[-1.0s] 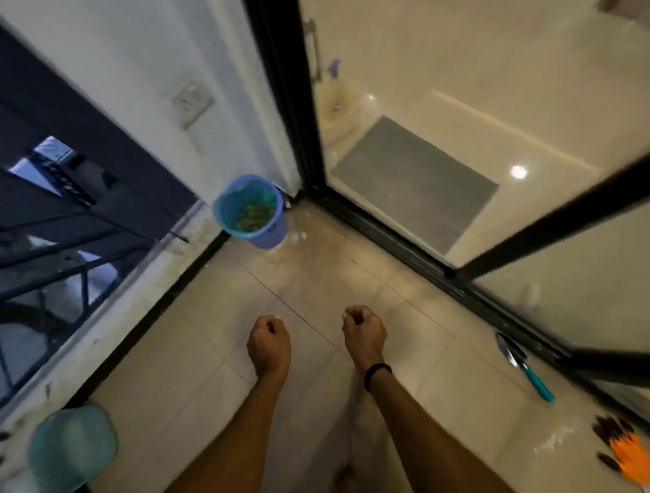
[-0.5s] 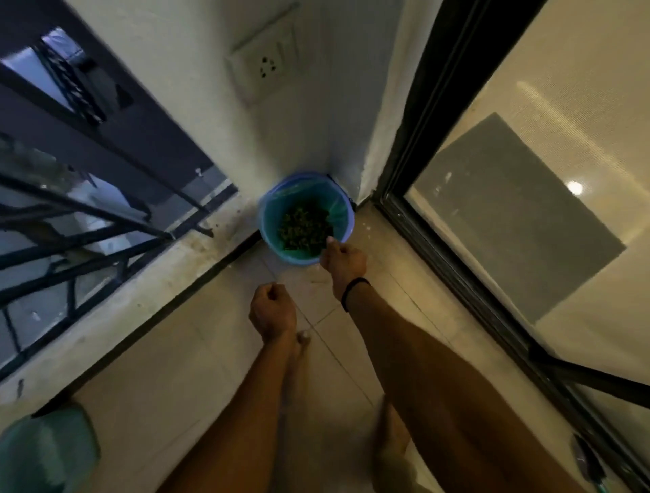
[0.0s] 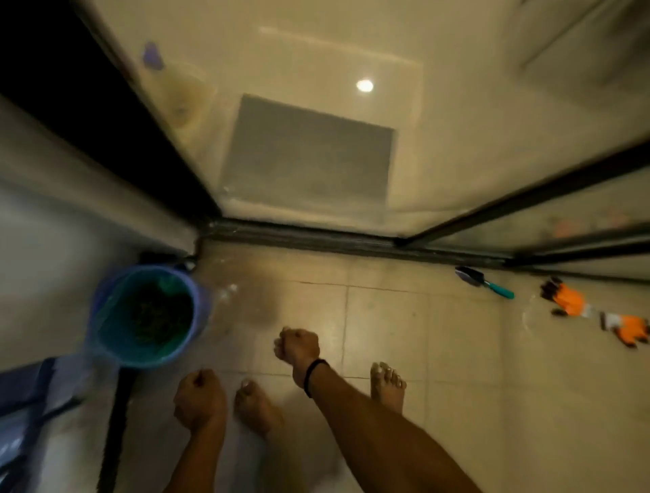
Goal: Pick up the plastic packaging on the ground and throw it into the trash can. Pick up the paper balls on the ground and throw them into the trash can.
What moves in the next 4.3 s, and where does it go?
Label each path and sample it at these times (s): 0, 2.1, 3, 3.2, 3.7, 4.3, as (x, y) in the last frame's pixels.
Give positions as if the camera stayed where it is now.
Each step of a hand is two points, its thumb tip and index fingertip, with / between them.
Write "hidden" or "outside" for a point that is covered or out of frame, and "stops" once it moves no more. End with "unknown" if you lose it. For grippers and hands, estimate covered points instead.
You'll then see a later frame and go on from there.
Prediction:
crumpled clear plastic wrapper: (529, 318) (583, 366) (600, 374) (540, 377) (285, 440) (140, 371)
narrow clear plastic wrapper: hidden (638, 400) (642, 416) (602, 416) (380, 435) (166, 338)
left hand: (208, 373)/(211, 381) (616, 353)/(633, 351) (599, 375)/(597, 378) (540, 381)/(541, 374) (288, 450)/(287, 433) (125, 388)/(124, 376)
right hand: (289, 334)/(284, 339) (619, 408)/(619, 410) (646, 414)/(634, 403) (599, 409)/(593, 408) (386, 431)/(378, 420) (175, 339)/(180, 336)

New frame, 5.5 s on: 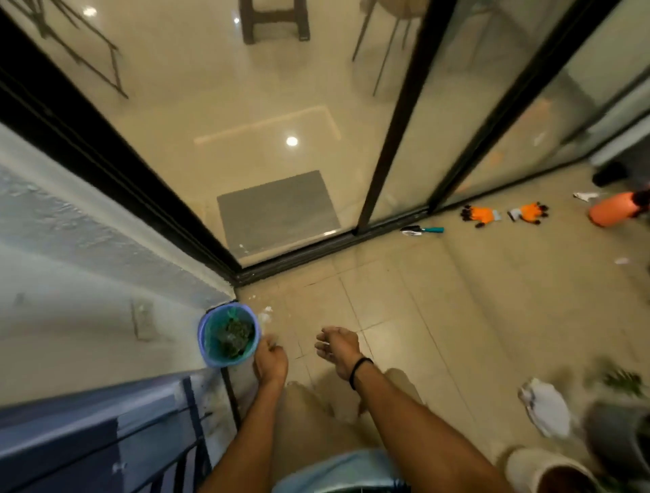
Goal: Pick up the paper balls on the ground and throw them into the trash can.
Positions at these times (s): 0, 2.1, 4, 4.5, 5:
crumpled white paper: (546, 408) (546, 408) hidden hidden (381, 443)
small clear plastic strip: hidden outside outside (458, 429) (341, 411)
right hand: (325, 335)/(321, 336) (633, 442)/(637, 438) (449, 427)/(437, 426) (430, 394)/(428, 400) (347, 371)/(341, 376)

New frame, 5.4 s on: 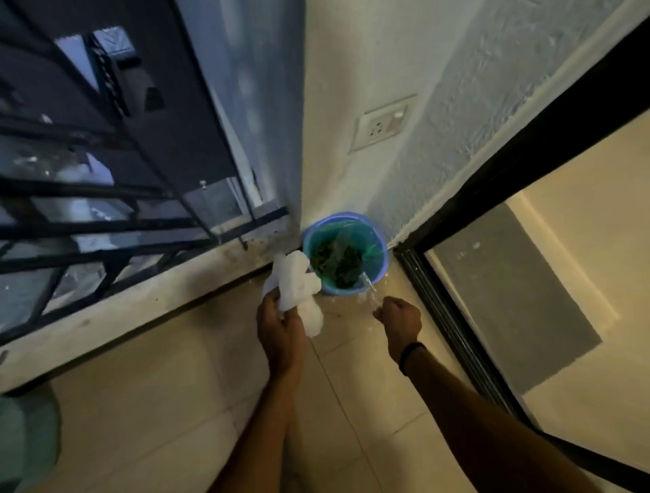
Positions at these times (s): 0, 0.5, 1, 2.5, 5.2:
crumpled white paper: (295, 287) (335, 254) stops
left hand: (291, 302)/(283, 286) (346, 269)/(343, 258) (386, 271)/(377, 265) unknown
right hand: (386, 307)/(379, 303) (346, 281)/(346, 277) (431, 303)/(420, 295) unknown

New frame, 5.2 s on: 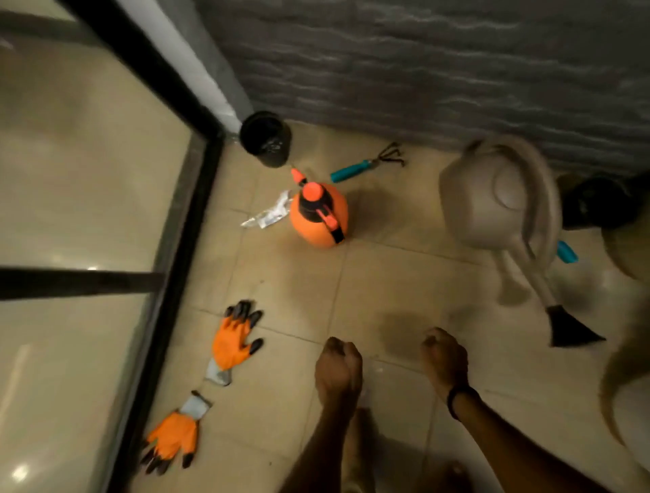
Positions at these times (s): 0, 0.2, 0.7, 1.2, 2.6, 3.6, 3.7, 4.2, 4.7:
clear plastic bag with white strip: hidden (332, 380) (228, 317) (221, 410) hidden hidden hidden hidden outside
plastic wrapper with printed label: (270, 213) (270, 213) (270, 213) (266, 306) hidden hidden hidden hidden outside
right hand: (425, 341)/(420, 341) (354, 327)/(360, 332) (281, 235)/(268, 206) (276, 313)/(280, 311) unknown

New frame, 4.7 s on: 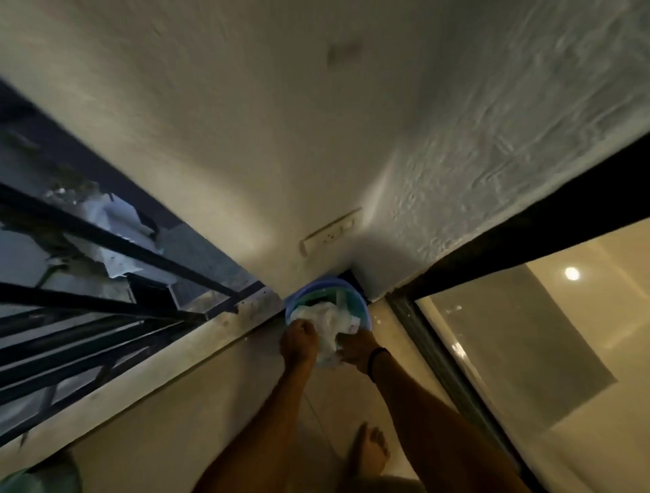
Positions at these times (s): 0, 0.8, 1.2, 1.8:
plastic wrapper with printed label: (348, 325) (333, 310) hidden hidden
left hand: (309, 321)/(314, 332) (312, 317)/(297, 306) (292, 363)/(294, 365) outside
right hand: (335, 338)/(339, 338) (324, 318)/(344, 305) (361, 376)/(355, 389) outside

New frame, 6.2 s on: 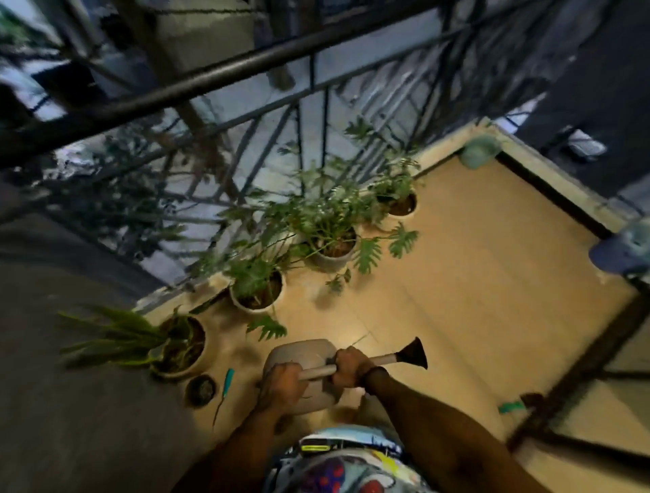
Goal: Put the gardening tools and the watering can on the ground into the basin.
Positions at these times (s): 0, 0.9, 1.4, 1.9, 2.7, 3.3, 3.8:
grey watering can: (302, 374) (505, 239) (558, 173) (567, 146) (524, 163) stops
left hand: (313, 378)/(307, 373) (522, 233)/(516, 233) (577, 154)/(571, 157) (575, 131)/(566, 137) (528, 151)/(527, 154) (537, 138)/(534, 136) (576, 89)/(568, 89)
right hand: (336, 378)/(340, 372) (537, 242)/(535, 249) (588, 175)/(585, 183) (599, 138)/(597, 144) (541, 166)/(539, 170) (558, 150)/(554, 153) (590, 106)/(585, 113)

